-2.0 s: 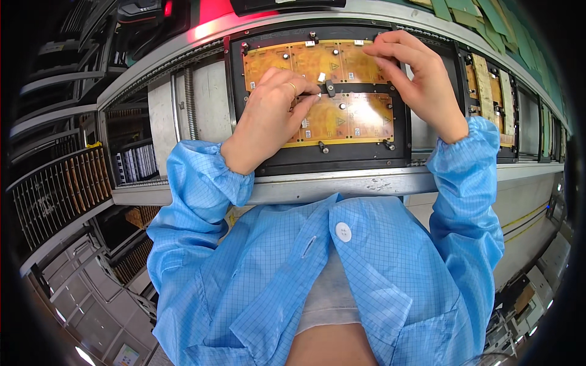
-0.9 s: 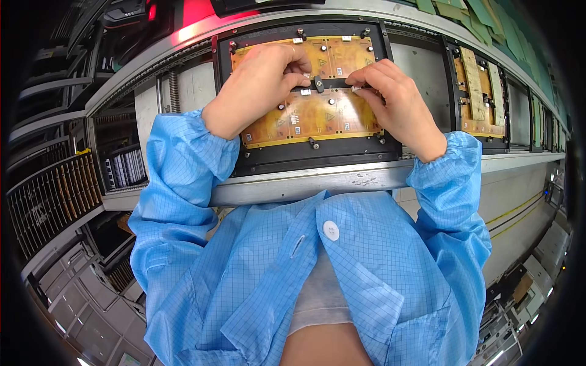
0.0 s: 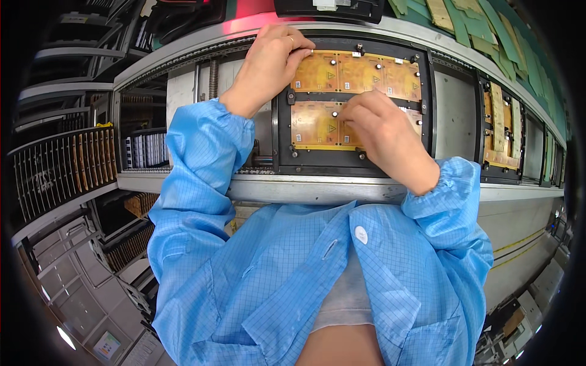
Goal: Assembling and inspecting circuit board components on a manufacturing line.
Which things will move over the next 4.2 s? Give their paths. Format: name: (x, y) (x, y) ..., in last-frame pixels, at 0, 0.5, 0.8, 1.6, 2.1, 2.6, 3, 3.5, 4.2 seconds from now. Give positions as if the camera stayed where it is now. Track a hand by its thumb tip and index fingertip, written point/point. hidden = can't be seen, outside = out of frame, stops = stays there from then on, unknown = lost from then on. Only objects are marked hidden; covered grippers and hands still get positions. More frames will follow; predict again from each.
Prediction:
small white connector: (311, 50) (313, 53) (315, 53) (322, 61) stops
left hand: (306, 54)/(309, 48) (309, 54)/(312, 47) (306, 56)/(311, 47) (244, 69)/(255, 58) (269, 93)/(284, 77) (273, 92)/(288, 74) (275, 92)/(290, 74) stops
right hand: (352, 128)/(348, 122) (387, 111)/(378, 101) (372, 104)/(366, 94) (317, 110)/(304, 98) (378, 13)/outside (404, 6)/outside (450, 3)/outside outside outside

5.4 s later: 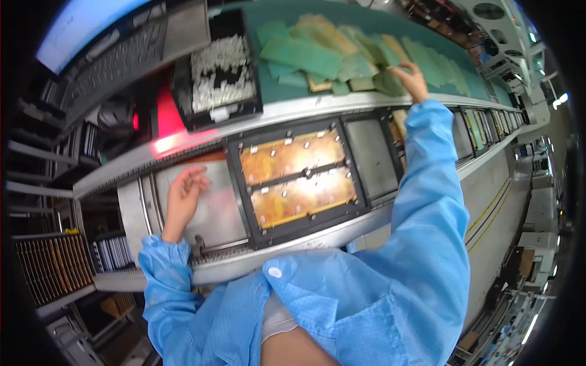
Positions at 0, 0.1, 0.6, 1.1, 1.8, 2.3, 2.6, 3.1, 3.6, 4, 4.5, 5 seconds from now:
wide green cover plate: (396, 75) (392, 60) (283, 172) (277, 175) (280, 180) (272, 177) (269, 178) (271, 179) (269, 177) (271, 174) (276, 173) (289, 171)
green rectangular cover sheet: (300, 57) (300, 57) (300, 57) (300, 57) (300, 57) (300, 57) (300, 57) (300, 57) (300, 57) (300, 57) (300, 57) (274, 55)
left hand: (198, 184)/(203, 168) (185, 182)/(189, 166) (141, 180)/(141, 169) (139, 186)/(138, 172) (138, 182)/(136, 169) (269, 226)/(273, 197) (264, 226)/(271, 192) (268, 226)/(271, 193) (268, 225)/(271, 194) (272, 226)/(273, 204) (213, 216)/(210, 202) (162, 227)/(160, 219)
right hand: (390, 69)/(401, 65) (385, 86)/(397, 76) (276, 210)/(293, 182) (266, 208)/(286, 180) (325, 214)/(319, 188) (314, 220)/(311, 208) (313, 218)/(308, 207) (312, 219)/(310, 209) (316, 215)/(312, 206) (335, 201)/(322, 189) (283, 193)/(277, 175) (300, 75)/(311, 45)

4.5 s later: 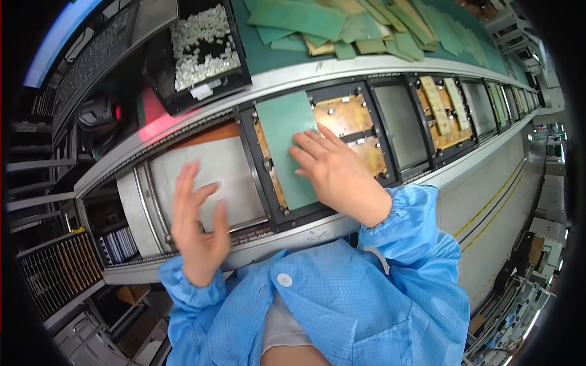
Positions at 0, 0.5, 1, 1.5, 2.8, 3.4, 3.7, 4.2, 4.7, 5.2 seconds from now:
wide green cover plate: (291, 146) (306, 144) stops
narrow yellow-green cover strip: hidden hidden hidden (393, 27) (365, 109) (392, 109) stops
green rectangular cover sheet: (298, 16) (280, 12) (258, 38) stops
left hand: (219, 203)/(215, 187) (166, 216)/(163, 207) (168, 213)/(168, 205) (164, 210)/(164, 203) (164, 211)/(166, 202) (163, 212)/(164, 199) (230, 211)/(246, 175) (267, 192)/(286, 155) (192, 216)/(137, 209) outside
right hand: (301, 171)/(294, 149) (315, 36)/(327, 2) (283, 41)/(285, 15) (386, 20)/(393, 21) (372, 150)/(380, 129) (391, 149)/(397, 133) (424, 161)/(427, 147) (440, 177)/(445, 168) (342, 135)/(331, 101) (281, 158)/(271, 150)

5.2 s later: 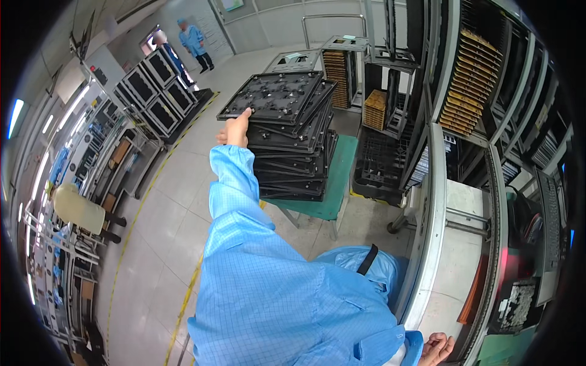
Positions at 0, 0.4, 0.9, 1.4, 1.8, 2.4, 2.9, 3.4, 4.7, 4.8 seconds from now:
black carrier pallet: (271, 97) (284, 91) (465, 217) (506, 291) (484, 308) (489, 287) (457, 286) (453, 282) (445, 288) (445, 288)
left hand: (249, 107)/(234, 120) (274, 99)/(248, 96) (433, 191)/(440, 162) (478, 230)/(481, 190) (481, 301)/(516, 292) (520, 216)/(508, 229) (470, 236)/(462, 241) (507, 134)/(514, 117) (355, 234)/(353, 234) (335, 241)/(330, 242)
right hand: (445, 341)/(451, 336) (442, 344)/(448, 340) (443, 302)/(470, 288) (466, 333)/(490, 339) (471, 327)/(492, 307) (454, 327)/(464, 335) (457, 327)/(449, 323) (454, 330)/(449, 319) (492, 294)/(508, 288) (494, 288)/(510, 283)

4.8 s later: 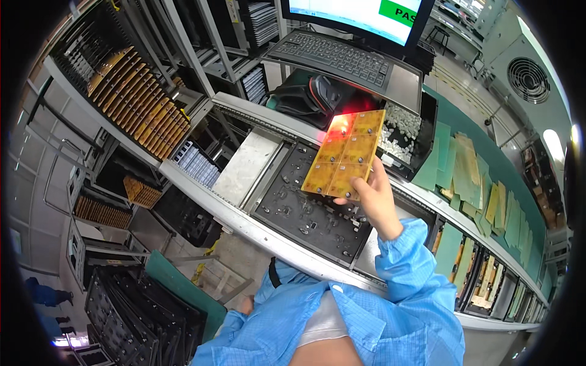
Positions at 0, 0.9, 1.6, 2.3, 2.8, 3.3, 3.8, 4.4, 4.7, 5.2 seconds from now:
yellow circuit board panel: (357, 154) (362, 178) (342, 194) (356, 143) (341, 178) (340, 189) stops
yellow circuit board panel: (329, 154) (331, 175) (297, 193) (306, 140) (215, 171) (221, 182) (224, 185) (239, 194) (240, 196) (247, 196)
left hand: (248, 291)/(248, 295) (234, 259)/(236, 264) (302, 200)/(290, 172) (333, 158)/(310, 135) (220, 164)/(197, 153) (229, 179)/(206, 167) (229, 178)/(207, 166) (240, 187)/(226, 173) (242, 191)/(229, 177) (250, 191)/(235, 178)
right hand: (353, 178)/(361, 148) (361, 214)/(366, 179) (351, 239)/(354, 197) (344, 166)/(359, 145) (349, 178)/(353, 163) (343, 192)/(345, 176) (341, 209)/(344, 189) (343, 213)/(348, 196) (362, 199)/(359, 186) (352, 204)/(350, 189)

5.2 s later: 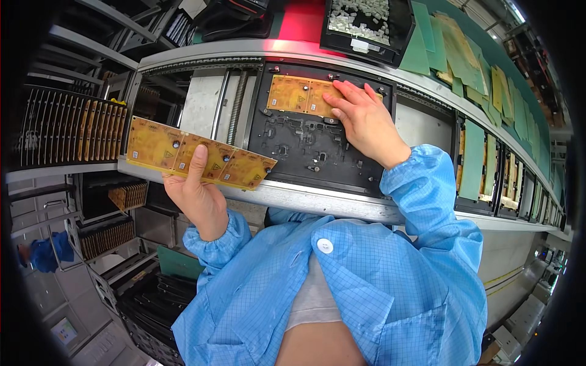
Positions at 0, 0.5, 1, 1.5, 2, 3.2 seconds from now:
yellow circuit board panel: (200, 156) (201, 153) (190, 157) (193, 151) (208, 144) (324, 143)
left hand: (200, 148)/(178, 140) (202, 146)/(181, 138) (184, 153)/(170, 145) (186, 148)/(174, 142) (200, 139)/(193, 132) (265, 130)/(279, 110)
right hand: (338, 112)/(329, 94) (352, 106)/(343, 89) (346, 119)/(343, 88) (349, 104)/(349, 85) (381, 138)/(370, 108) (366, 159)/(362, 124)

